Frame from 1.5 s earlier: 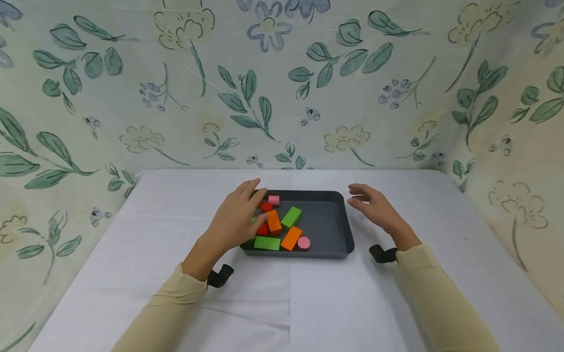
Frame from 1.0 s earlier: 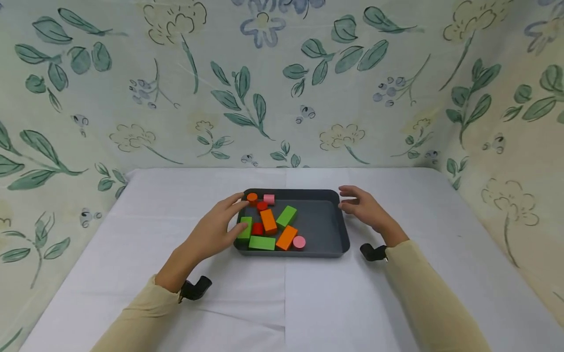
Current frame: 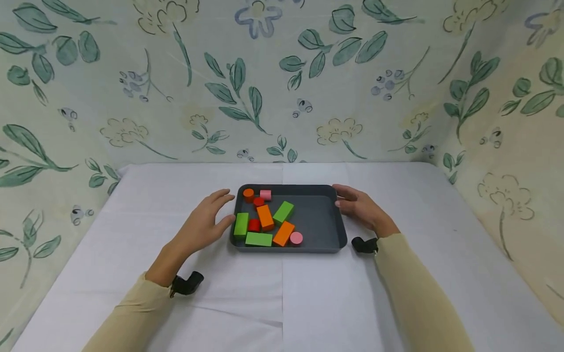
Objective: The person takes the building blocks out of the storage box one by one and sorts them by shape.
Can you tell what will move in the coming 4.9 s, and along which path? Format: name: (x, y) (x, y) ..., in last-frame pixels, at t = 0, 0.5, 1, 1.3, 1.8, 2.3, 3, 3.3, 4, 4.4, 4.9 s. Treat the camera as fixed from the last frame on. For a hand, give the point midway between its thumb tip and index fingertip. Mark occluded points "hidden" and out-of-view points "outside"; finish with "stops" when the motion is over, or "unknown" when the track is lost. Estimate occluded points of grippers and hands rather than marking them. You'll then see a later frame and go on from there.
green rectangular block: (241, 226) (241, 226) (242, 224) (242, 225) (244, 222) (245, 220) (241, 210) (231, 205) (204, 200) (206, 199) (213, 201)
left hand: (238, 207) (240, 206) (247, 223) (248, 227) (252, 222) (252, 220) (248, 209) (238, 205) (211, 200) (212, 198) (218, 200)

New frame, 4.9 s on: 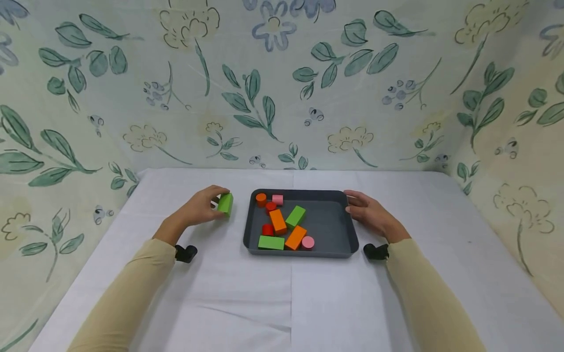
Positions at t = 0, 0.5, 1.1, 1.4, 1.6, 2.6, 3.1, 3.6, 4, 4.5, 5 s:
orange rectangular block: (278, 221) (278, 221) (278, 221) (278, 221) (278, 221) (278, 221) (278, 220) (278, 222) (278, 221) (278, 221) (272, 210)
left hand: (230, 203) (238, 206) (239, 208) (239, 207) (240, 208) (276, 214) (284, 224) (286, 224) (287, 223) (287, 222) (281, 211)

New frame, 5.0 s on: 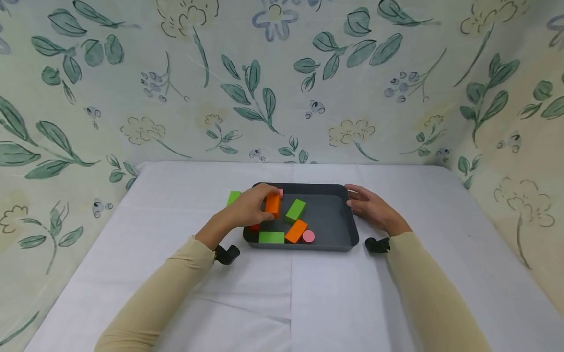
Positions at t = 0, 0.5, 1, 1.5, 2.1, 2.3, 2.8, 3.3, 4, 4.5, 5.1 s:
orange rectangular block: (272, 204) (247, 195) (222, 193) (213, 198) (221, 201) stops
left hand: (281, 205) (255, 196) (230, 194) (219, 196) (229, 201) (230, 201) (233, 199) (263, 189) (298, 207) (301, 210) (301, 211)

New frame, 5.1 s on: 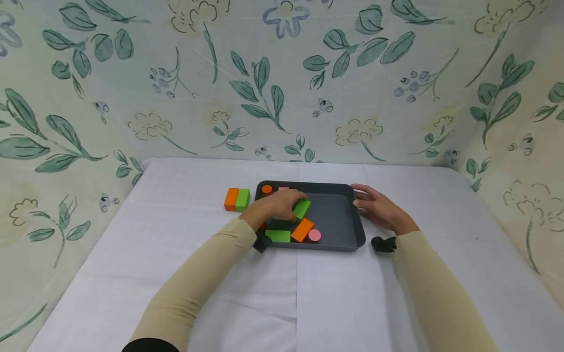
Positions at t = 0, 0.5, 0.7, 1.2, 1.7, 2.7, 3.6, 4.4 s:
green rectangular block: (301, 208) (302, 205) (299, 196) (274, 179) (227, 175) (214, 187) (219, 195) (220, 197)
left hand: (307, 210) (308, 205) (306, 196) (281, 180) (233, 175) (218, 187) (225, 195) (226, 197)

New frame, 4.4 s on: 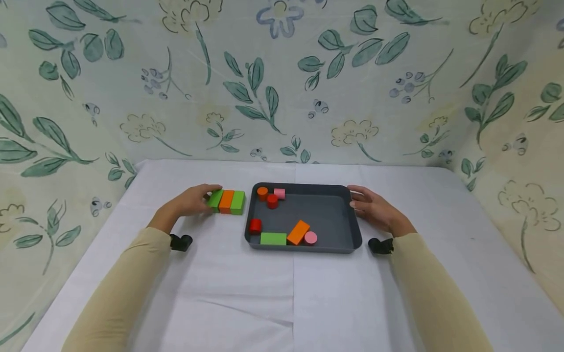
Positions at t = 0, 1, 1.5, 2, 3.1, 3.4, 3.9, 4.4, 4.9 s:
orange rectangular block: (298, 232) (298, 232) (298, 232) (298, 232) (302, 232) (302, 231) (301, 226) (269, 215) (228, 212)
left hand: (221, 199) (221, 186) (268, 203) (302, 220) (308, 234) (308, 234) (307, 228) (278, 215) (236, 212)

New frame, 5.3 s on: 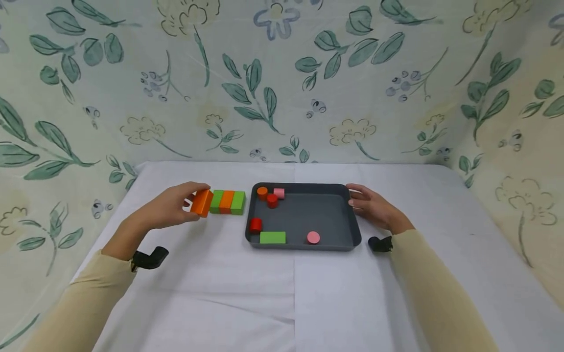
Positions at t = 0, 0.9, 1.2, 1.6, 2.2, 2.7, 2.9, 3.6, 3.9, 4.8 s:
orange rectangular block: (202, 202) (189, 196) (194, 195) (203, 197) stops
left hand: (208, 203) (195, 196) (199, 195) (208, 196) (212, 200) (212, 199) (213, 200) (216, 187) (238, 197) (278, 240)

